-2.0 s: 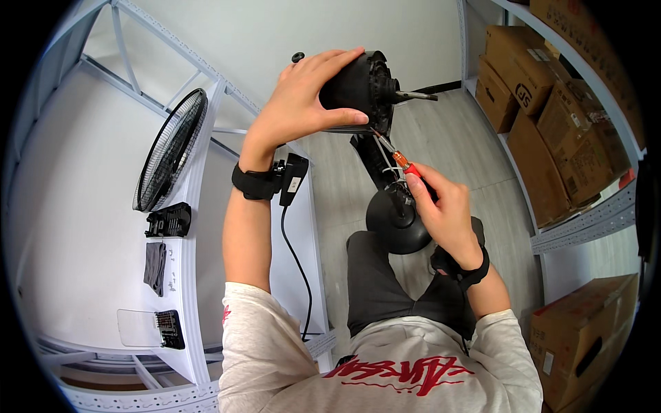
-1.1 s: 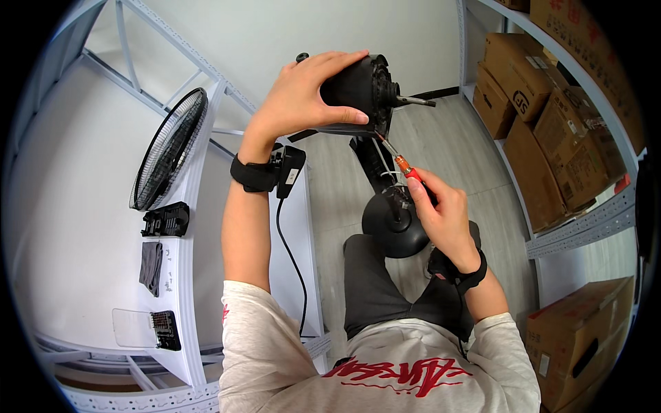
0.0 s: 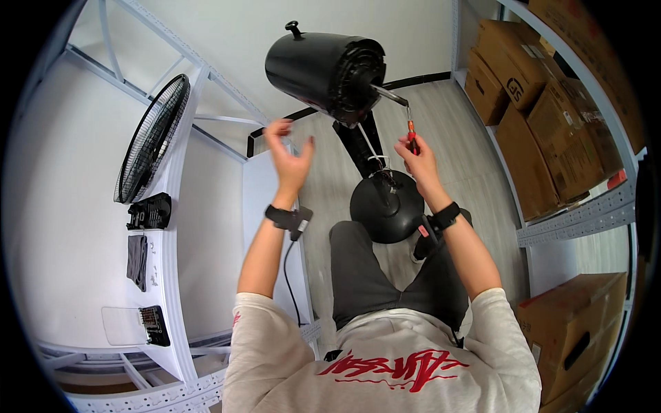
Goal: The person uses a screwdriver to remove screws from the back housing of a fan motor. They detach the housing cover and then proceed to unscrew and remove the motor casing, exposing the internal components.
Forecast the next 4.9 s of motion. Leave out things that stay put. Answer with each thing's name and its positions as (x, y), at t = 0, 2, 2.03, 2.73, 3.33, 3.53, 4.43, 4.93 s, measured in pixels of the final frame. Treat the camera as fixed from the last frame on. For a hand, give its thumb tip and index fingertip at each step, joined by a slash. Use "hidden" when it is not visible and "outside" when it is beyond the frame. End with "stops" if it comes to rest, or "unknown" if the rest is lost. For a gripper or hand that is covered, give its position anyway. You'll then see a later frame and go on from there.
red and black screwdriver: (411, 133) (425, 159) (421, 161) (396, 158) (405, 157) (409, 159) (424, 131) (417, 106)
black pedestal fan motor head: (326, 74) (311, 93) (313, 92) (323, 92) stops
left hand: (313, 139)/(285, 119) (338, 48)/(328, 28) (345, 51)/(332, 31) (351, 87)/(339, 35) (358, 99)/(331, 33) (362, 100)/(333, 38) (372, 94)/(334, 39) (366, 100)/(329, 39)
right hand: (397, 141)/(398, 138) (422, 168)/(415, 164) (419, 172)/(413, 166) (401, 174)/(400, 161) (407, 176)/(412, 153) (414, 179)/(422, 150) (432, 144)/(433, 135) (424, 116)/(417, 110)

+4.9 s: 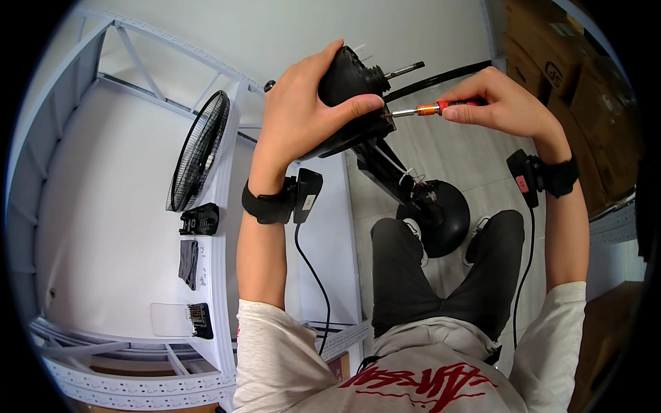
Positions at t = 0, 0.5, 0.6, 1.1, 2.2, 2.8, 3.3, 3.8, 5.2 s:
red and black screwdriver: (437, 107) (419, 103) (418, 103) (403, 106) (400, 114) (425, 147) (426, 169) (413, 176) (435, 130)
left hand: (379, 108)/(336, 50) (376, 116)/(336, 54) (376, 118)/(335, 53) (377, 131)/(340, 55) (374, 129)/(341, 54) (371, 120)/(340, 50) (361, 146)/(332, 47) (367, 131)/(328, 54) (365, 124)/(327, 52)
right hand: (443, 117)/(440, 110) (428, 108)/(421, 109) (427, 108)/(419, 109) (416, 107)/(413, 107) (413, 117)/(403, 117) (430, 151)/(422, 147) (426, 177)/(425, 175) (412, 187)/(415, 175) (438, 134)/(444, 146)

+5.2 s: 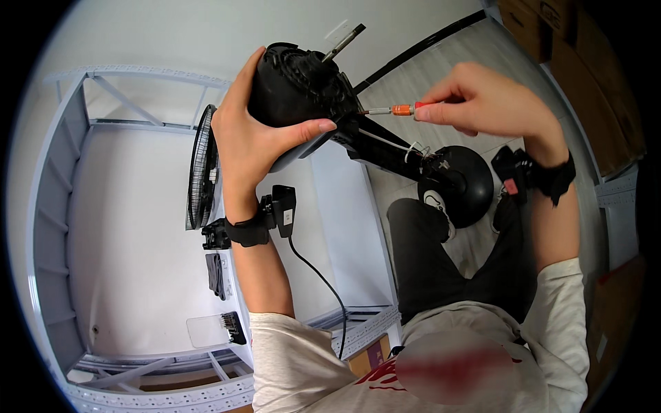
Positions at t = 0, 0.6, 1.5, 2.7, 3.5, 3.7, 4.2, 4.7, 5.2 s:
red and black screwdriver: (416, 108) (392, 86) (410, 151) (407, 153) (408, 98) (400, 92) (386, 84) (377, 95) (390, 98)
left hand: (328, 123)/(267, 55) (328, 138)/(263, 59) (331, 127)/(265, 57) (330, 115)/(268, 50) (322, 122)/(264, 56) (324, 129)/(261, 59) (329, 138)/(261, 62) (332, 156)/(261, 69) (328, 162)/(263, 66)
right hand: (419, 115)/(433, 125) (398, 86)/(408, 96) (413, 163)/(412, 152) (405, 164)/(418, 162) (411, 102)/(424, 110) (405, 93)/(419, 101) (387, 76)/(402, 86) (382, 86)/(389, 96) (391, 117)/(388, 127)

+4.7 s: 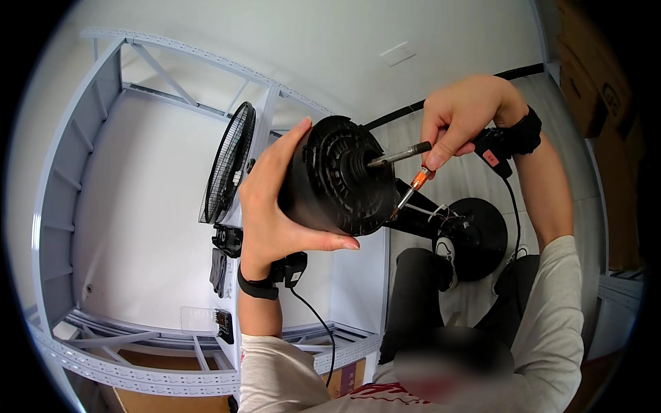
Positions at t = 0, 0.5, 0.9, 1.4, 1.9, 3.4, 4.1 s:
red and black screwdriver: (423, 174) (435, 169) (432, 186) (407, 170) (411, 184) (487, 170) (459, 198)
black pedestal fan motor head: (334, 178) (337, 174) (327, 192) (328, 190) (336, 212) (385, 181) (384, 179)
left hand: (360, 241)/(308, 123) (355, 243)/(311, 119) (284, 219)/(305, 123) (277, 176)/(306, 128) (277, 178)/(319, 142) (320, 187)/(341, 117) (328, 192)/(343, 117)
right hand: (432, 171)/(435, 176) (430, 190)/(424, 197) (416, 194)/(399, 190) (399, 165)/(388, 183) (395, 195)/(389, 187) (453, 180)/(439, 161) (424, 223)/(435, 164)

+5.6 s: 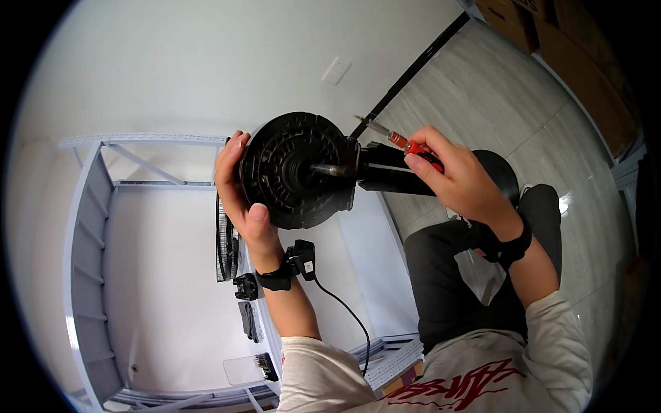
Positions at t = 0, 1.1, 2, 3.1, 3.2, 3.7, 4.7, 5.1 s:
red and black screwdriver: (406, 145) (409, 133) (405, 119) (386, 115) (378, 117) (380, 144) (391, 157) (400, 155)
black pedestal fan motor head: (294, 170) (301, 176) (301, 177) (298, 188) (299, 184) (296, 174) (296, 161) (296, 161)
left hand: (255, 206)/(238, 138) (334, 245)/(238, 143) (336, 234)/(238, 144) (309, 204)/(235, 167) (322, 212)/(241, 166) (328, 220)/(240, 153) (325, 195)/(248, 139) (326, 196)/(250, 137)
right hand: (410, 157)/(410, 148) (420, 138)/(403, 130) (418, 125)/(405, 118) (401, 118)/(397, 107) (396, 118)/(398, 103) (414, 148)/(419, 142) (405, 185)/(403, 156) (409, 163)/(403, 149)

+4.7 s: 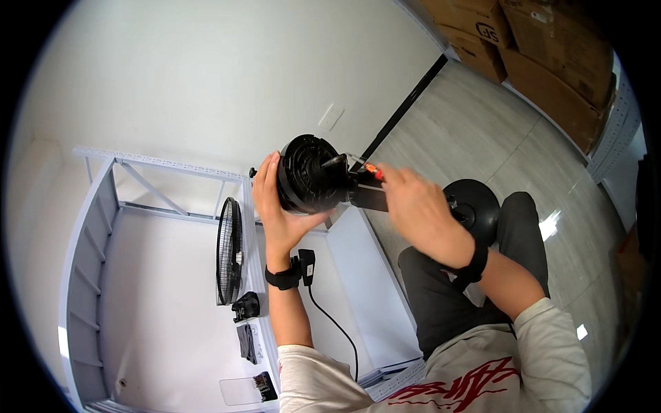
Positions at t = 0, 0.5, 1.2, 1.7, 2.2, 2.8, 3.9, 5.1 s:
red and black screwdriver: (377, 173) (383, 170) (371, 159) (384, 163) (387, 156) (381, 165) (379, 157) (364, 137)
right hand: (388, 193)/(386, 172) (389, 175)/(385, 166) (386, 163)/(376, 155) (394, 169)/(385, 158) (391, 164)/(387, 154) (391, 171)/(382, 159) (387, 163)/(379, 153) (374, 139)/(368, 135)

